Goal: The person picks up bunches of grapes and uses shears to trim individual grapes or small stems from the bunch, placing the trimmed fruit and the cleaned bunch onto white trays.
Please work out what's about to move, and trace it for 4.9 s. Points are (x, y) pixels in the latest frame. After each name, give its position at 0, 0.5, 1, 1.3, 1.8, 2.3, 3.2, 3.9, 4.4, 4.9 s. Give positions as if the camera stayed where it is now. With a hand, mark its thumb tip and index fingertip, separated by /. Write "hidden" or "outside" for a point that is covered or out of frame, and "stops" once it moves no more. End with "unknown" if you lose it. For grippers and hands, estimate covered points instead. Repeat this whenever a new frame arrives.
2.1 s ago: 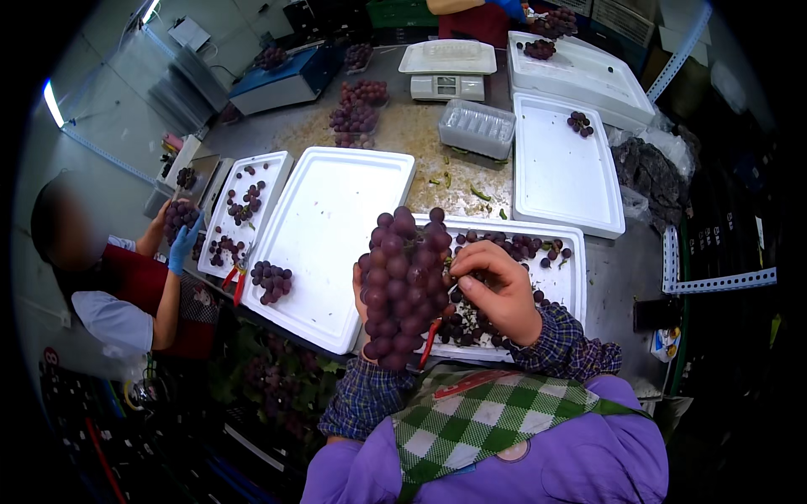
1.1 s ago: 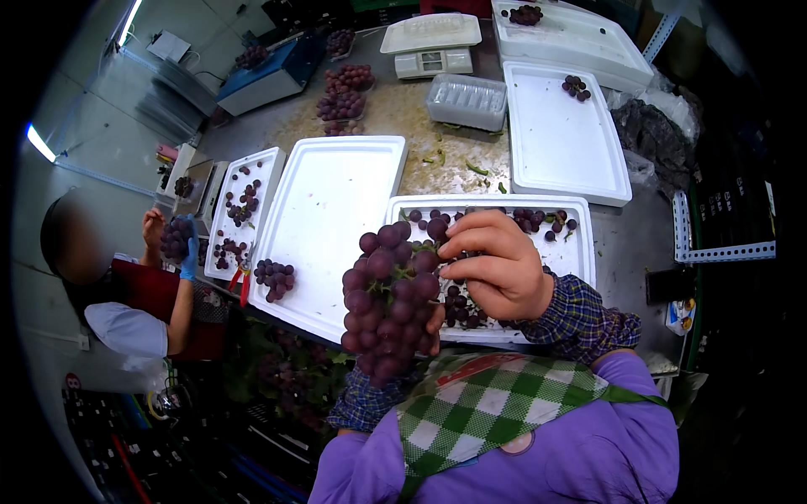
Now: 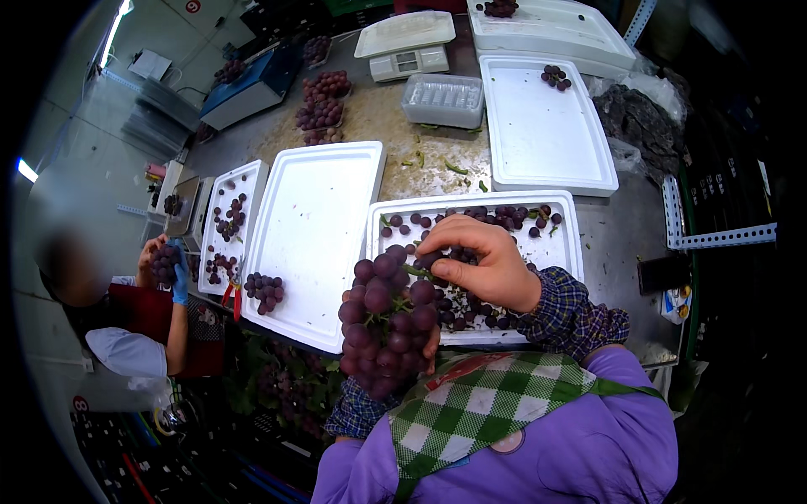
bunch of purple grapes: (388, 318) (385, 284) (419, 261) (431, 253) (453, 241) (457, 247) (499, 248) (534, 231) stops
red-handled shears: (409, 327) (409, 327) (409, 327) hidden hidden hidden (396, 303) (423, 325) (399, 355) (394, 373)
left hand: (357, 341)/(394, 269) (325, 280)/(373, 243) (404, 273)/(401, 234) (423, 290)/(397, 243) (428, 296)/(415, 255) (421, 297)/(418, 263) (403, 312)/(396, 283) (411, 350)/(419, 344) (376, 363)/(408, 360) (380, 404)/(368, 368)
right hand: (434, 270)/(421, 249) (445, 273)/(441, 216) (460, 221)/(429, 213) (467, 214)/(426, 224) (469, 222)/(427, 217) (476, 217)/(430, 221) (504, 230)/(454, 237) (547, 225)/(478, 215) (545, 223)/(478, 215) (546, 230)/(481, 220)

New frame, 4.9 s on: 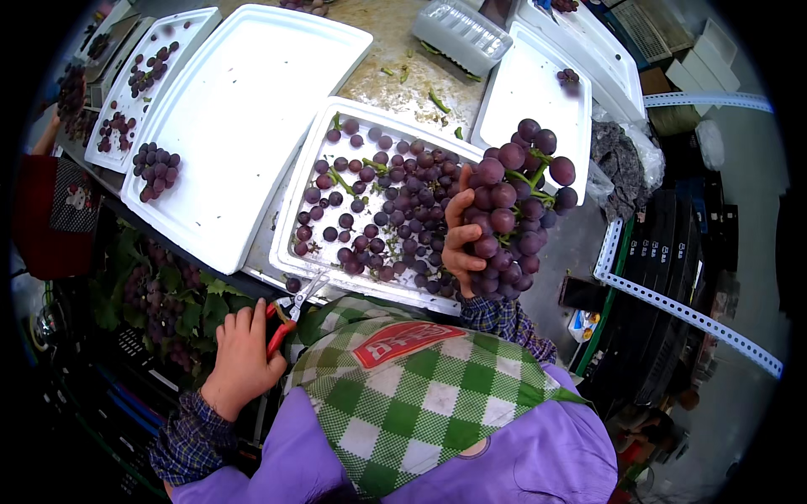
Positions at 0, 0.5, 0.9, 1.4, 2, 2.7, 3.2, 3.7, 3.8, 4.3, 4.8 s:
red-handled shears: (288, 315) (366, 340) (440, 330) (449, 324) (444, 320) (443, 314) (458, 328) (467, 325) (470, 324) (463, 319) (420, 327)
left hand: (270, 355)/(258, 305) (324, 376)/(365, 369) (422, 340)/(447, 357) (444, 339)/(453, 346) (446, 327)/(442, 346) (449, 315)/(442, 347) (456, 337)/(450, 360) (461, 334)/(458, 359) (466, 332)/(461, 358) (456, 339)/(448, 366) (403, 336)/(417, 352)

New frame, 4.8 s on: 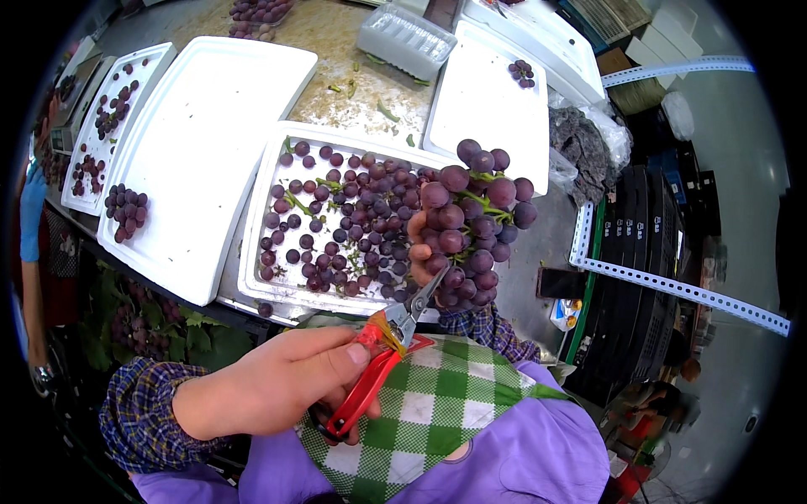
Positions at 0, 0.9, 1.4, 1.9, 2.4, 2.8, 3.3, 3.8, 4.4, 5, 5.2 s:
bunch of purple grapes: (474, 222) (475, 206) (504, 159) (508, 80) (512, 60) (509, 57) (485, 50) stops
red-handled shears: (386, 338) (329, 284) (305, 277) (306, 269) (295, 272) (285, 272) (288, 272) (283, 270) (266, 284) (289, 268) (264, 278)
left hand: (360, 349)/(382, 363) (302, 308)/(323, 299) (296, 288)/(305, 289) (295, 282)/(304, 284) (282, 283)/(301, 295) (271, 288)/(294, 299) (274, 286)/(291, 294) (270, 287)/(295, 297) (270, 302)/(275, 293) (300, 282)/(262, 251) (258, 308)/(237, 287)
right hand: (494, 213)/(453, 191) (464, 204)/(443, 175) (510, 160)/(480, 133) (515, 90)/(497, 76) (517, 69)/(502, 59) (515, 61)/(509, 58) (492, 49)/(494, 57) (512, 68)/(503, 69) (492, 87)/(481, 108) (357, 199)/(350, 203) (347, 212)/(341, 206)

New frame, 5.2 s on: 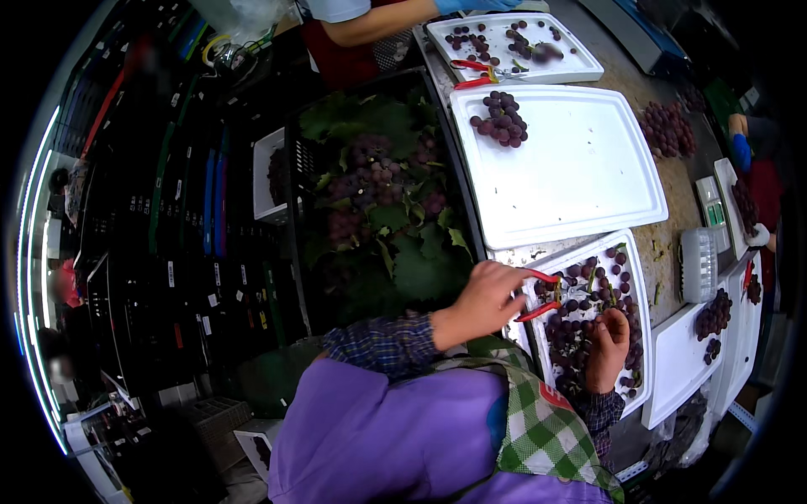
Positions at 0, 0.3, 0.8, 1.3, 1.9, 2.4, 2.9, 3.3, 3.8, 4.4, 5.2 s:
red-handled shears: (550, 294) (549, 298) (549, 298) (549, 298) (549, 298) (549, 298) (562, 300) (549, 295) (545, 341) (617, 372) (577, 363)
bunch of purple grapes with thick green stem: (369, 154) (369, 154) (373, 150) (360, 132) (583, 308) (622, 379) (634, 385) (624, 378) (622, 379) (616, 391) (600, 389)
left hand: (519, 298)/(528, 273) (413, 227)/(414, 218) (364, 161)/(368, 157) (342, 137)/(342, 132) (500, 264)/(530, 253) (630, 331)/(643, 328) (522, 309)/(554, 272) (517, 302)/(528, 275) (505, 339)/(527, 321) (559, 374)/(589, 337) (533, 361)/(556, 343)
right hand: (607, 322)/(607, 314) (617, 325)/(598, 345) (604, 342)/(611, 326) (603, 351)/(606, 341) (630, 310)/(598, 260) (612, 371)/(584, 348) (621, 387)/(612, 364) (620, 385)/(605, 359) (619, 385)/(608, 359) (605, 401)/(599, 365) (596, 402)/(586, 371)

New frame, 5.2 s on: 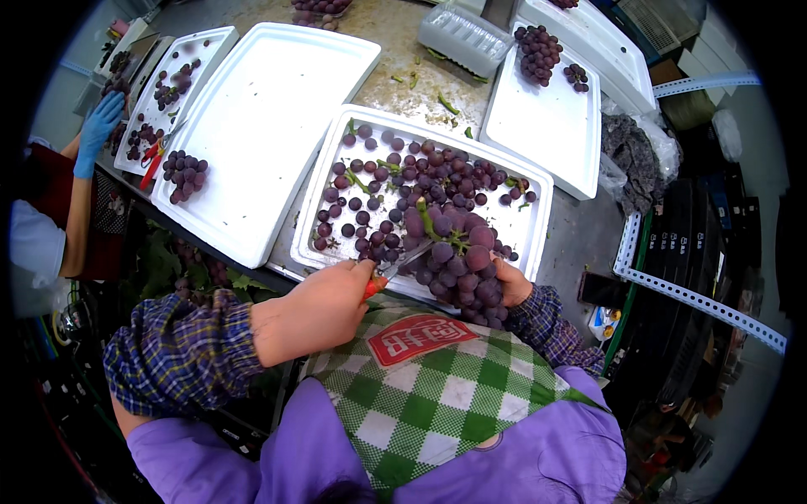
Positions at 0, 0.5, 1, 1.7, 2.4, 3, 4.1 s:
red-handled shears: (380, 281) (382, 291) (381, 293) (380, 294) (385, 292) (393, 283) (436, 316)
bunch of purple grapes with thick green stem: (456, 258) (458, 273) (460, 275) (460, 274) (462, 276) (462, 269) (478, 271)
left hand: (362, 311)/(369, 271) (378, 313)/(367, 299) (381, 312)/(370, 299) (382, 309)/(373, 300) (389, 307)/(380, 300) (394, 315)/(374, 304) (408, 354)/(422, 310)
right hand: (488, 258)/(452, 242) (479, 260)/(448, 265) (478, 259)/(450, 266) (476, 261)/(453, 256) (485, 258)/(456, 269) (486, 262)/(459, 264) (491, 254)/(444, 242)

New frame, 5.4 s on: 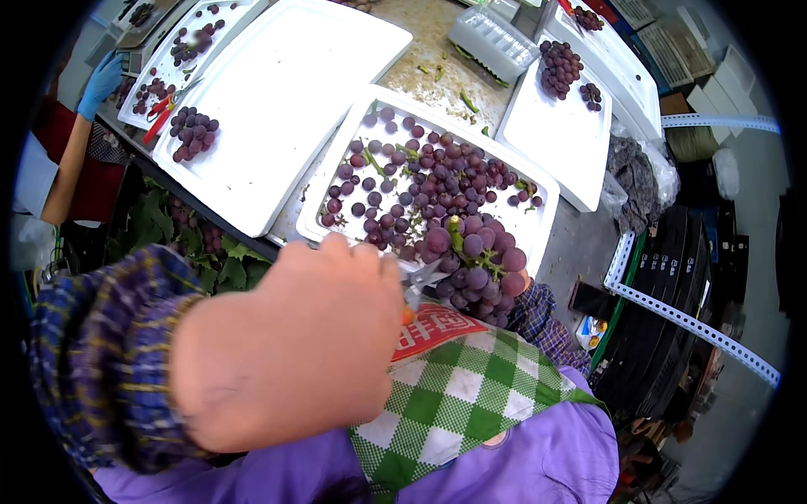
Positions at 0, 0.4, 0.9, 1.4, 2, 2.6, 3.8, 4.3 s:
red-handled shears: (411, 295) (409, 291) (424, 288) (416, 279) (390, 271) (371, 272) (407, 279) (406, 263)
bunch of purple grapes with thick green stem: (475, 265) (500, 254) (492, 261) (479, 264) (455, 263) (467, 261) stops
left hand: (361, 367)/(366, 267) (367, 364)/(376, 265) (388, 345)/(394, 255) (398, 332)/(398, 259) (392, 296)/(369, 287) (380, 296)/(366, 284) (395, 309)/(392, 263) (388, 291)/(403, 233)
right hand: (514, 267)/(459, 227) (537, 245)/(482, 215) (525, 257)/(480, 236) (506, 265)/(469, 247) (476, 252)/(443, 254) (488, 254)/(455, 253) (502, 283)/(465, 237) (494, 276)/(460, 247)

